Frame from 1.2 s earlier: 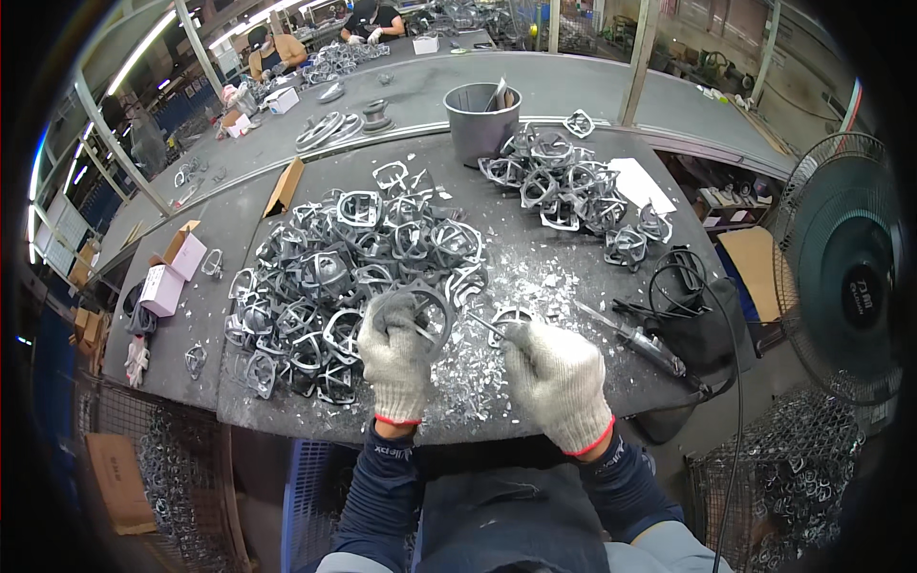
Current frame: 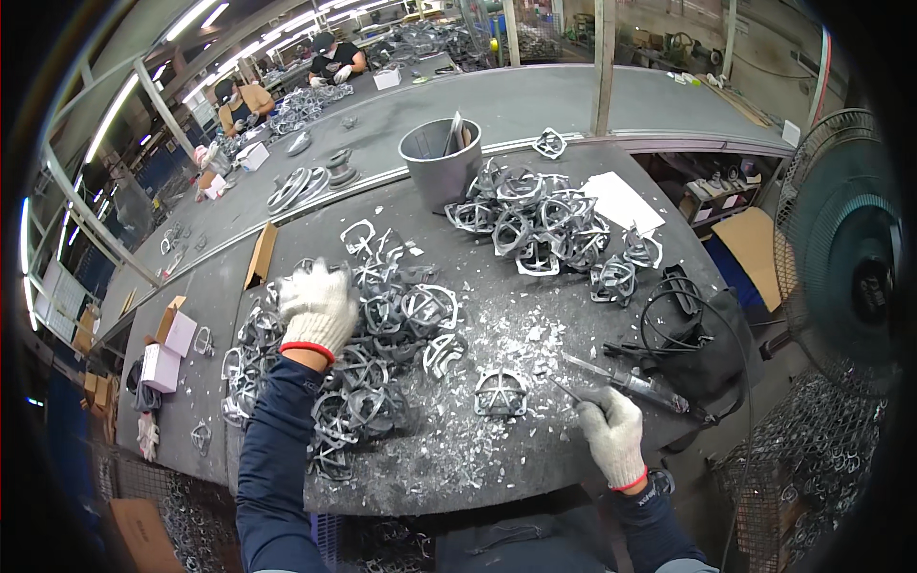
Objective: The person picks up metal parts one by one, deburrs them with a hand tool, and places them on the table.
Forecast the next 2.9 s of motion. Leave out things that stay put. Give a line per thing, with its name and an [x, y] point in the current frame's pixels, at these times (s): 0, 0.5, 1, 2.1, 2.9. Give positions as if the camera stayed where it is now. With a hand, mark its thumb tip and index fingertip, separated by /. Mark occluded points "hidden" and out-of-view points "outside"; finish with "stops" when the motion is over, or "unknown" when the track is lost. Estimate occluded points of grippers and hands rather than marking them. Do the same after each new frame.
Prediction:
thin metal deburring file: [570, 393] [567, 411] [567, 348] [540, 354] [523, 399]
gray cast metal cage part: hidden [509, 183] [516, 347] [521, 393] [500, 400]
left hand: [350, 295]/[338, 291] [520, 207]/[521, 191] [477, 312]/[497, 301] [522, 417]/[517, 387] [487, 397]/[493, 408]
right hand: [584, 408]/[580, 397] [576, 422]/[575, 412] [588, 372]/[588, 352] [565, 377]/[547, 376] [540, 425]/[550, 420]

